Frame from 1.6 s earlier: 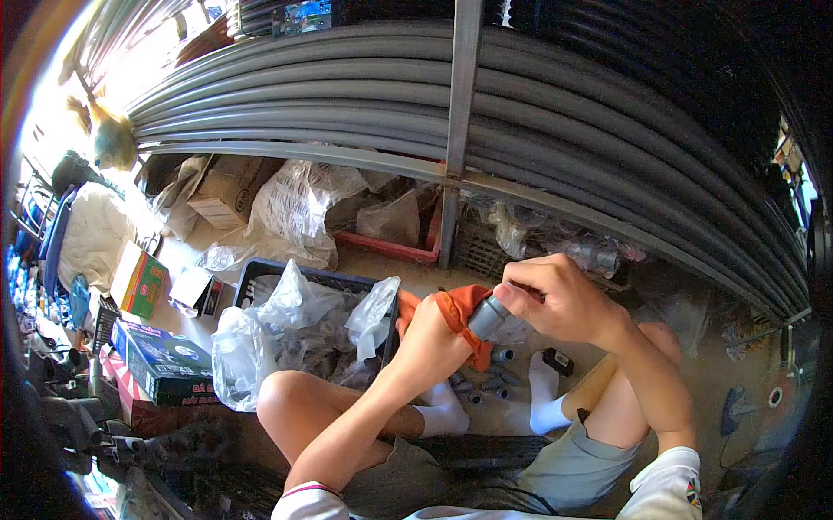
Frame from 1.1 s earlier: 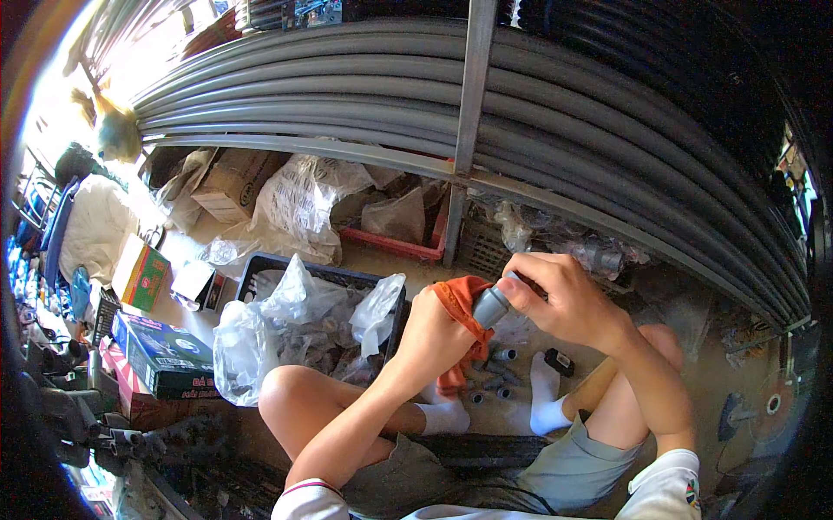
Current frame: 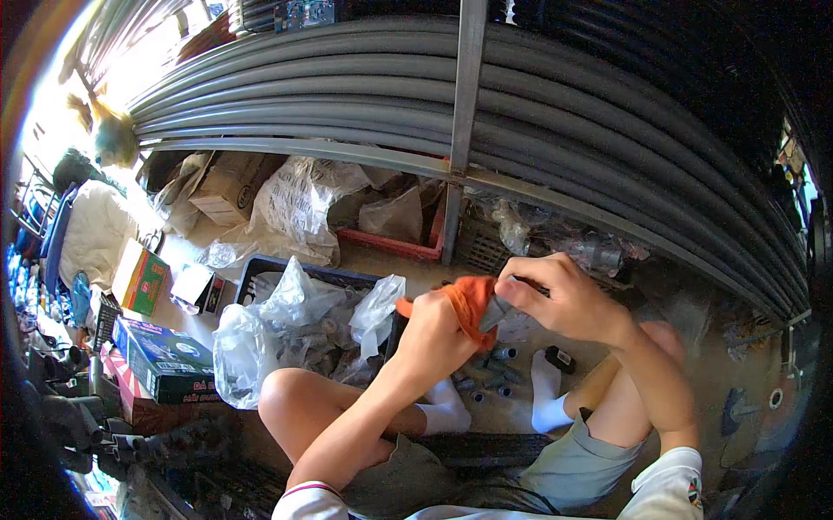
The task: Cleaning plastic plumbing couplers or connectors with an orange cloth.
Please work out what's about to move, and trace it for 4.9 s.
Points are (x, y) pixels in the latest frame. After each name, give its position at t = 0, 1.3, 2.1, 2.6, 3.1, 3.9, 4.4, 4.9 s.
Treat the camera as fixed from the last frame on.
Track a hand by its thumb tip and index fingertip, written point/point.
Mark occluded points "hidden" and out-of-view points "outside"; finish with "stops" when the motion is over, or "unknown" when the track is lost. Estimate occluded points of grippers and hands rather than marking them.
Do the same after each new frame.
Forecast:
orange cloth: (466, 303) (464, 303) (463, 334) (480, 312) (466, 326) (469, 314) (458, 340) (474, 317)
gray plastic coupler: (495, 309) (499, 271) (506, 282) (513, 288) (506, 277) (511, 284) (502, 293) (508, 284)
left hand: (499, 323)/(490, 306) (478, 296)/(468, 260) (481, 303)/(486, 276) (513, 344)/(517, 328) (486, 315)/(488, 282) (488, 304)/(488, 273) (475, 330)/(483, 293) (500, 329)/(502, 294)
right hand: (495, 291)/(507, 290) (508, 281)/(509, 251) (517, 291)/(503, 264) (509, 289)/(512, 272) (506, 293)/(501, 262) (503, 287)/(529, 280) (501, 314)/(505, 271) (502, 281)/(514, 282)

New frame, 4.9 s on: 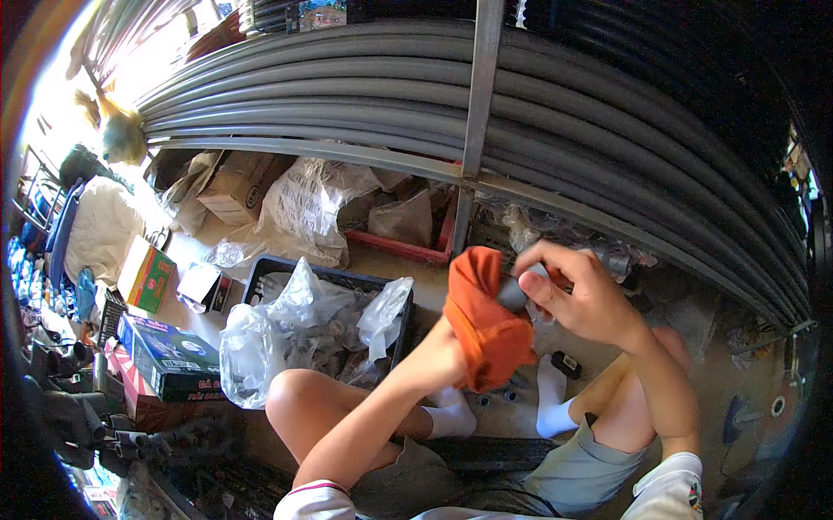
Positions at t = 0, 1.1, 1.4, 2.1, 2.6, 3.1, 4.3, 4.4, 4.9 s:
orange cloth: (487, 320) (469, 304) (470, 313) (479, 311) (476, 326) (478, 315) (360, 267) (340, 264) (358, 257)
gray plastic coupler: (521, 289) (504, 271) (503, 268) (514, 278) (509, 278) (515, 271) (511, 380) hidden hidden
left hand: (512, 333)/(514, 298) (471, 282)/(483, 268) (470, 281)/(485, 265) (503, 323)/(503, 294) (473, 294)/(496, 279) (502, 317)/(502, 285) (312, 215)/(359, 193) (286, 212)/(336, 186) (301, 206)/(340, 196)
right hand: (515, 285)/(526, 286) (511, 286)/(512, 255) (510, 284)/(514, 251) (513, 275)/(530, 274) (512, 290)/(516, 263) (524, 278)/(524, 252) (516, 376)/(523, 368) (501, 388)/(505, 379) (521, 306)/(518, 304)

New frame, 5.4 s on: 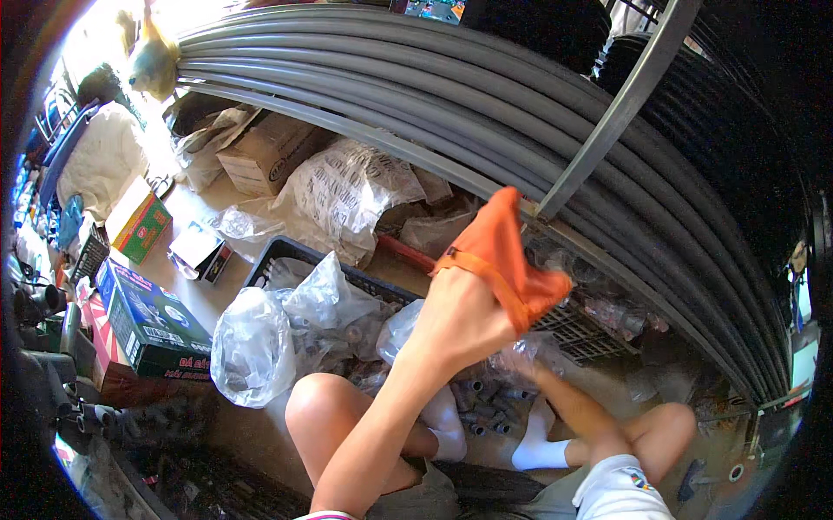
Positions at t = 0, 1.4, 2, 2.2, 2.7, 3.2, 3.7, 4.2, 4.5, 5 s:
orange cloth: (505, 263) (549, 354) (544, 363) (551, 391) (527, 370) (537, 345) (545, 391) (528, 358) (526, 334) (536, 323)
gray plastic coupler: hidden (579, 303) (574, 313) (583, 312) (581, 310) (571, 322) (581, 320) (578, 315) (563, 319) (567, 326)
left hand: (541, 274)/(509, 200) (573, 356)/(566, 335) (566, 355)/(561, 347) (537, 330)/(557, 330) (536, 339)/(549, 333) (559, 365)/(554, 353) (542, 335)/(563, 342) (536, 308)/(551, 319) (527, 304)/(537, 313) (557, 343)/(557, 327)
right hand: (498, 359)/(504, 347) (591, 304)/(584, 279) (584, 304)/(587, 319) (588, 313)/(585, 309) (590, 318)/(581, 294) (579, 306)/(595, 323) (589, 302)/(599, 317) (575, 332)/(573, 298) (560, 335)/(570, 309) (585, 301)/(579, 343)

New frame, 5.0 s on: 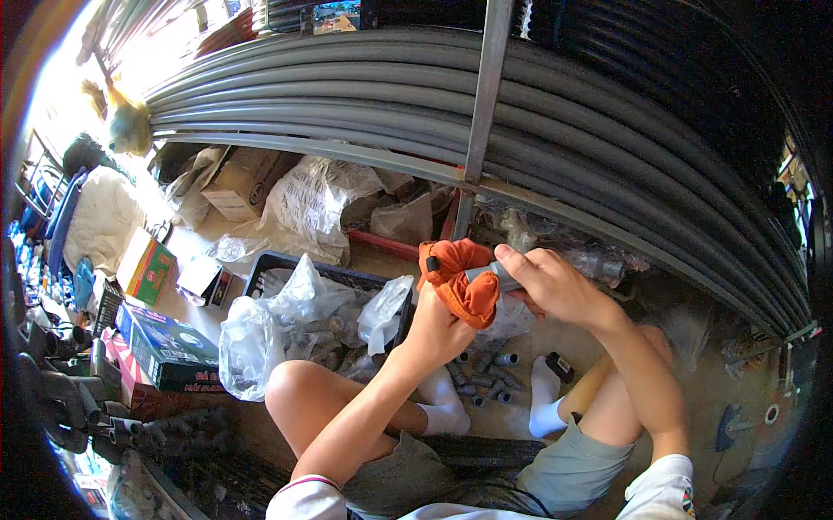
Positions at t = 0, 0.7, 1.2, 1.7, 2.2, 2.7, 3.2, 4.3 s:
orange cloth: (461, 279) (431, 273) (456, 290) (461, 288) (485, 335) (466, 291) (439, 283) (457, 287)
gray plastic coupler: (492, 277) (468, 283) (477, 254) (489, 280) (507, 276) (498, 289) (483, 267) (495, 290)
left hand: (489, 296)/(485, 280) (430, 258)/(444, 267) (457, 267)/(466, 253) (485, 312)/(485, 281) (475, 284)/(495, 278) (496, 312)/(491, 303) (430, 247)/(442, 238) (467, 284)/(466, 289)
right hand: (500, 248)/(516, 293) (453, 296)/(476, 270) (486, 271)/(483, 235) (500, 265)/(507, 299) (510, 295)/(504, 260) (504, 295)/(506, 291) (495, 285)/(505, 251) (486, 297)/(500, 277)

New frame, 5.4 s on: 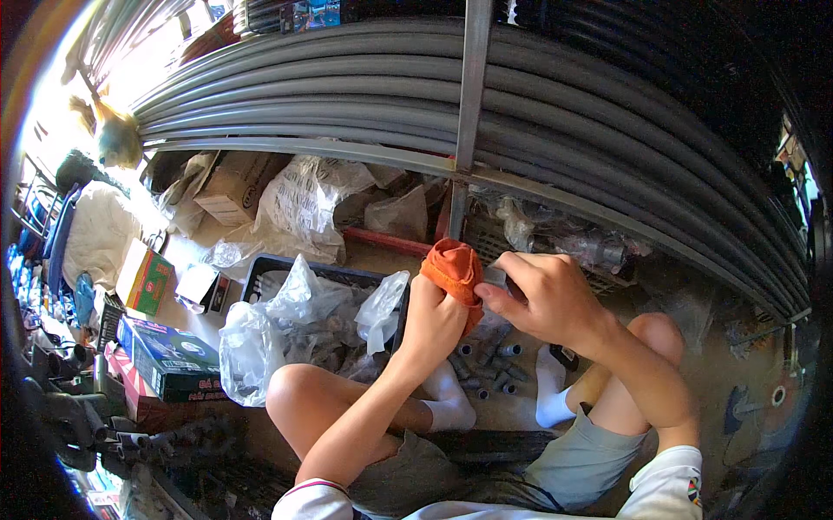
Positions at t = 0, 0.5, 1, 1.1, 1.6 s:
orange cloth: (453, 273) (455, 276) (454, 302) (453, 284) (460, 279)
gray plastic coupler: (491, 279) (490, 277) (482, 276) (484, 275) (488, 260)
left hand: (470, 270)/(471, 277) (469, 270)/(468, 273) (456, 265)/(464, 275) (457, 264)/(467, 272) (473, 279)/(466, 245)
right hand: (478, 294)/(514, 282) (478, 293)/(510, 276) (487, 293)/(484, 254) (489, 293)/(487, 254) (497, 252)/(503, 269)

